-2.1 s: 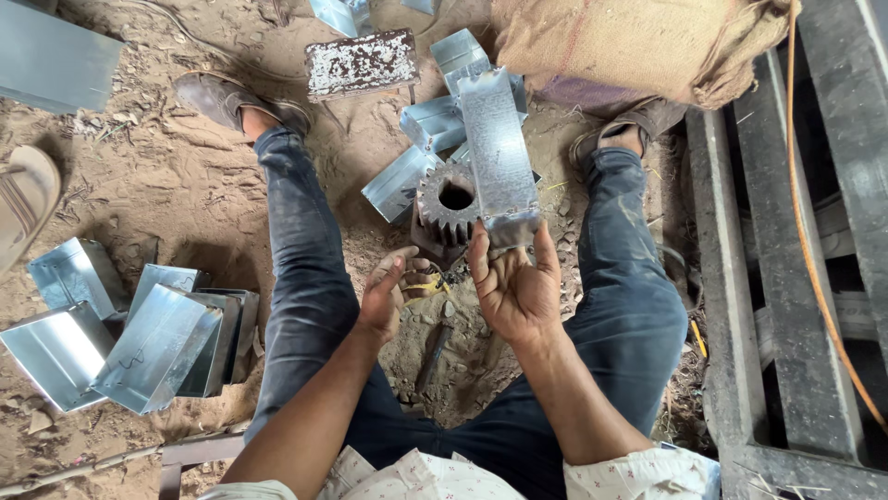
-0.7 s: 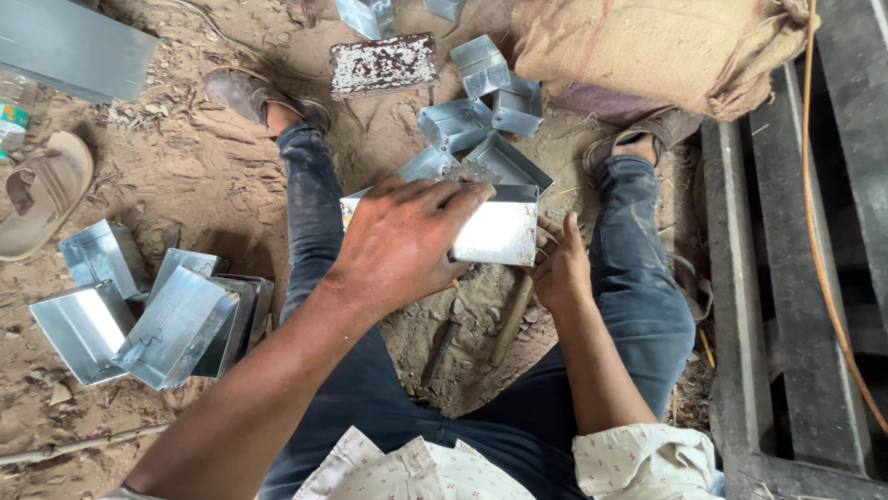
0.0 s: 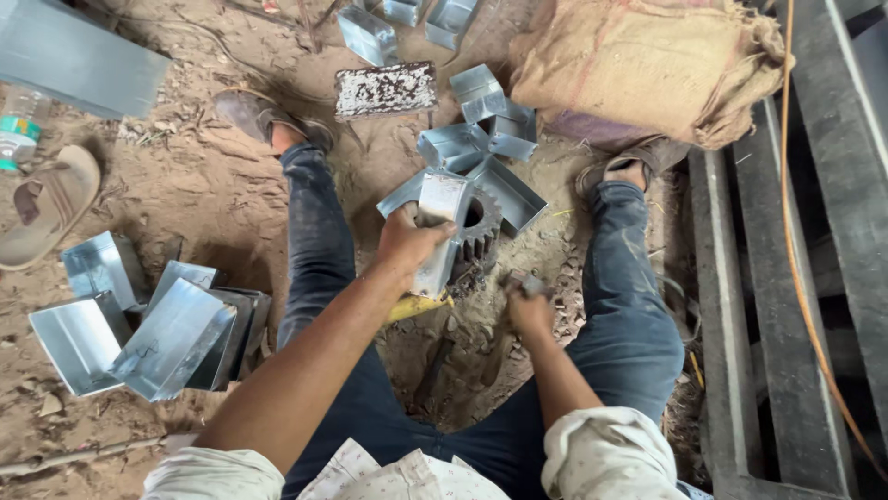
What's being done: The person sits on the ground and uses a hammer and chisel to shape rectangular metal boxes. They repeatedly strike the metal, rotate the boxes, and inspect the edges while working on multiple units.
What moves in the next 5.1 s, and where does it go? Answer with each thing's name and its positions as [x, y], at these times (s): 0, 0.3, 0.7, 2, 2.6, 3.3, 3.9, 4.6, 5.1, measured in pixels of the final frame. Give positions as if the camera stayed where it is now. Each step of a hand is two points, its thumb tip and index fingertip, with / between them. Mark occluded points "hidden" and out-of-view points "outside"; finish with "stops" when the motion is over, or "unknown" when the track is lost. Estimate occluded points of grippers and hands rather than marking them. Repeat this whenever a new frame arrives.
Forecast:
rectangular sheet-metal box: [437, 233] [457, 209] [461, 154] [459, 181] [457, 179] [458, 181] [459, 179] [456, 174] [453, 189]
wooden-handled hammer: [522, 303] [525, 316] [524, 310] [417, 205] [394, 188] [395, 231] [393, 284] [412, 193] [453, 160]
left hand: [456, 227]/[442, 222] [468, 201]/[460, 192] [477, 184]/[470, 164] [473, 220]/[460, 218] [470, 222]/[461, 211] [475, 224]/[464, 211] [480, 225]/[470, 218] [471, 225]/[462, 220] [474, 235]/[460, 217]
right hand: [513, 287]/[522, 298] [518, 332]/[523, 309] [508, 322]/[533, 303] [497, 237]/[483, 239] [522, 225]/[496, 234] [487, 245]/[482, 257] [494, 221]/[499, 254] [506, 227]/[530, 215] [517, 212]/[544, 223]

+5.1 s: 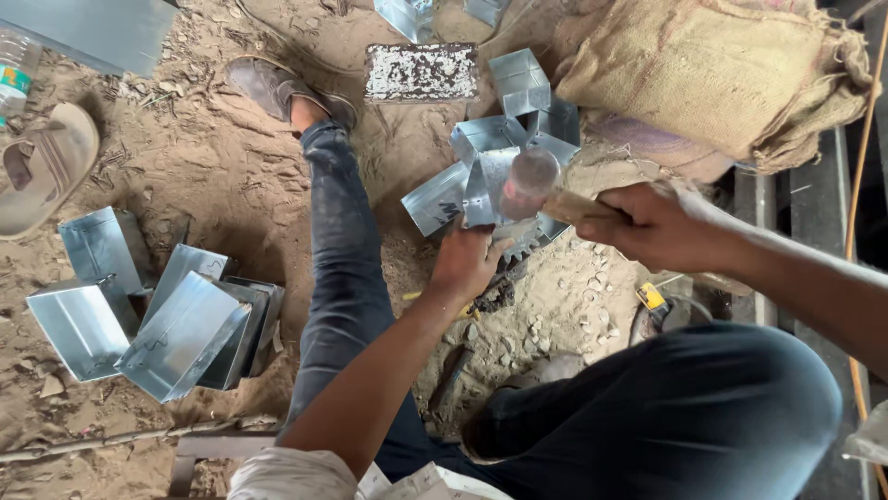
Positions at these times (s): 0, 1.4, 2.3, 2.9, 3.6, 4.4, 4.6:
rectangular sheet-metal box: [493, 187] [479, 195] [473, 202] [470, 199] [474, 206] stops
wooden-handled hammer: [576, 208] [590, 194] [604, 193] [604, 186] [569, 193] [578, 189] [585, 190]
left hand: [512, 242]/[497, 219] [484, 234]/[480, 212] [455, 155]/[460, 162] [454, 152]/[460, 156] [483, 178]/[482, 163] [488, 173]/[485, 176] [487, 175]/[487, 171]
right hand: [577, 231]/[603, 243] [588, 210]/[598, 229] [586, 214]/[590, 215] [584, 204]/[598, 217] [547, 202]/[564, 211] [548, 189]/[565, 203] [568, 184]/[576, 210]

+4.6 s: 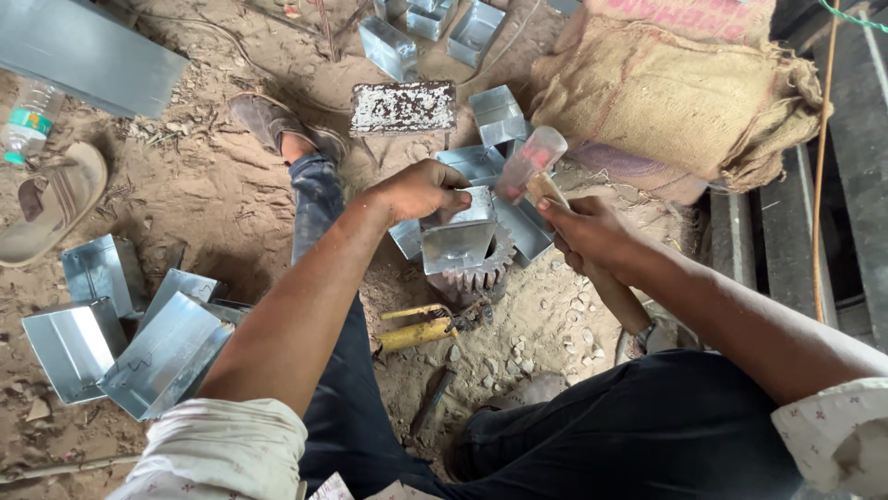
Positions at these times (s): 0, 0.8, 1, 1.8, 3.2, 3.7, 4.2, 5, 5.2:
rectangular sheet-metal box: [458, 229] [456, 207] [464, 205] [462, 207] [462, 209] [455, 204] [471, 206] stops
wooden-handled hammer: [562, 212] [577, 241] [568, 250] [547, 256] hidden [533, 242] [551, 238] [543, 241] [531, 256]
left hand: [471, 200]/[471, 197] [475, 269]/[470, 267] [481, 270]/[475, 263] [483, 273]/[473, 269] [481, 267]/[480, 247] [463, 262]/[458, 259] [492, 265]/[475, 269] stops
right hand: [545, 206]/[556, 231] [555, 244]/[577, 269] [546, 260]/[565, 270] [543, 275]/[564, 277] unknown

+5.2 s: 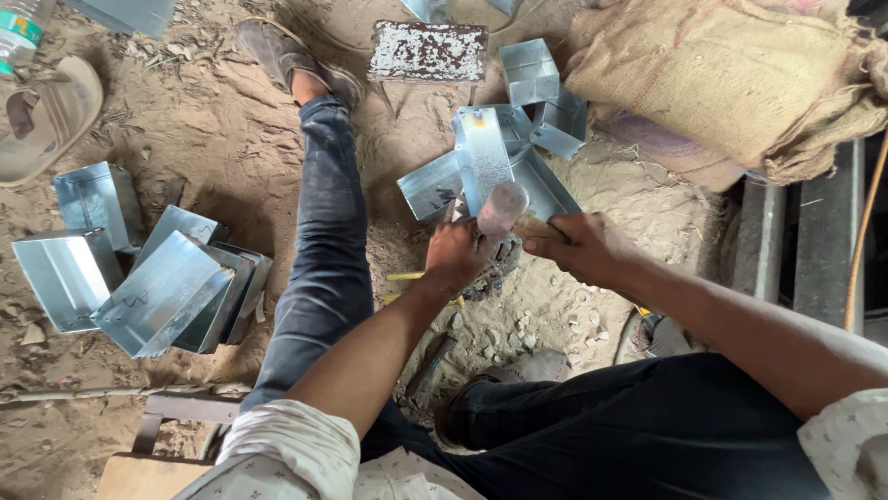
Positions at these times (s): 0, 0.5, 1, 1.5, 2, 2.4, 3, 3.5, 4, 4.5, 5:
rectangular sheet-metal box: [484, 161] [479, 161] [476, 160] [484, 184] [472, 206] [471, 205] [471, 205] [476, 216] [411, 232] [418, 237] [428, 239]
wooden-handled hammer: [544, 232] [572, 195] [556, 222] [617, 195] [637, 204] [638, 204] [599, 218] [598, 257] [594, 314] [570, 286] [568, 300]
left hand: [499, 237]/[485, 235] [499, 234]/[483, 229] [495, 232]/[483, 228] [481, 175]/[467, 169] [499, 188]/[497, 193] [512, 180]/[492, 193] [511, 180]/[493, 194] [436, 167]/[439, 200] [352, 194]/[393, 183] [359, 196]/[403, 188] [367, 200]/[414, 191]
right hand: [527, 248]/[556, 259] [551, 222]/[571, 228] [540, 233]/[565, 248] [589, 200]/[617, 231] [598, 200]/[614, 233] [615, 210]/[608, 232] [587, 212]/[598, 247] [598, 278]/[624, 271] [592, 317]/[632, 320] [601, 294]/[605, 283] [571, 227]/[564, 196]

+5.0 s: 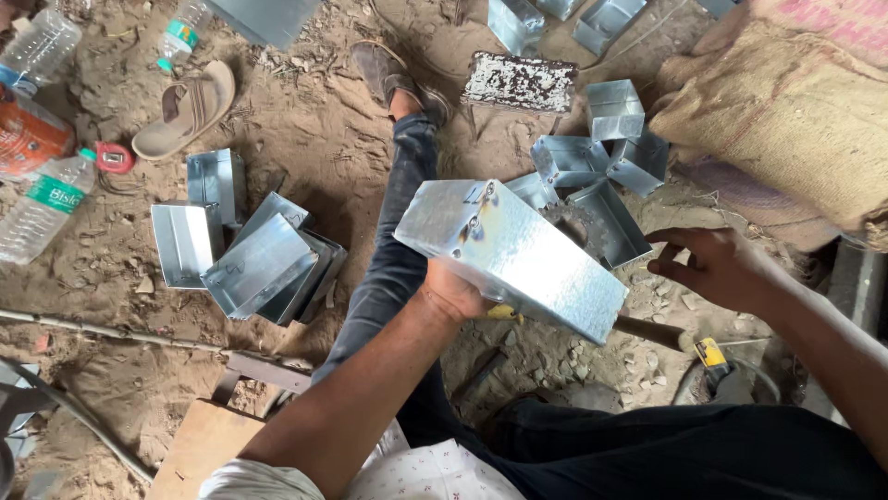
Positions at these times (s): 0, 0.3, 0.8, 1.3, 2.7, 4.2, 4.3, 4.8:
rectangular sheet-metal box: [511, 258] [511, 235] [559, 231] [588, 224] [560, 293] hidden hidden hidden
left hand: [462, 215]/[506, 213] [463, 208]/[512, 203] [518, 221]/[540, 220] [489, 306]/[500, 306] [440, 287]/[460, 299] [640, 393]/[668, 325] [667, 367]/[692, 317] [714, 304]/[712, 293]
right hand: [650, 270]/[645, 240] [612, 327]/[601, 246] [609, 297]/[622, 236] [631, 276]/[633, 247] [585, 266]/[585, 251] [643, 69]/[646, 64] [632, 87]/[637, 80] [596, 143]/[602, 130]

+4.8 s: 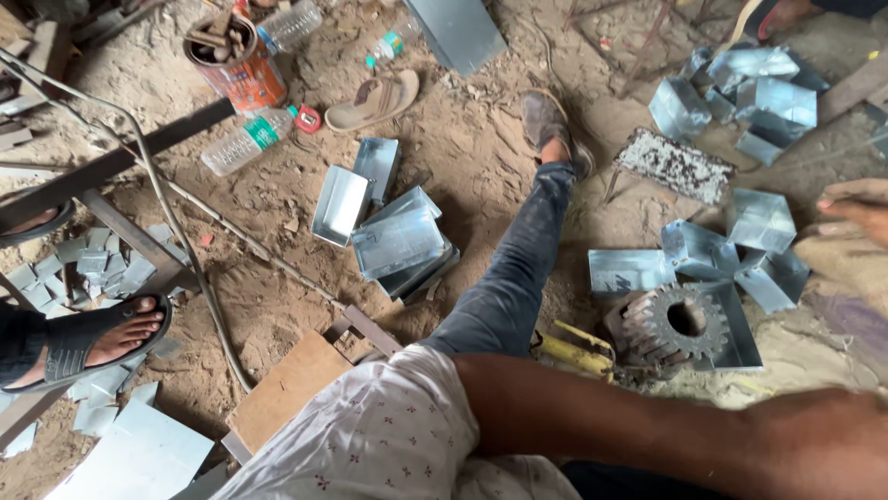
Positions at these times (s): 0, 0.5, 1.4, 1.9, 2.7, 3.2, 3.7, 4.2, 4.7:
right hand: [760, 263]/[768, 252] [735, 277]/[743, 260] [800, 343]/[804, 314] [749, 375]/[752, 348] [754, 413]/[756, 389] [735, 408]/[736, 382] [747, 386]/[745, 356] [760, 394]/[762, 367] [754, 404]/[750, 377]

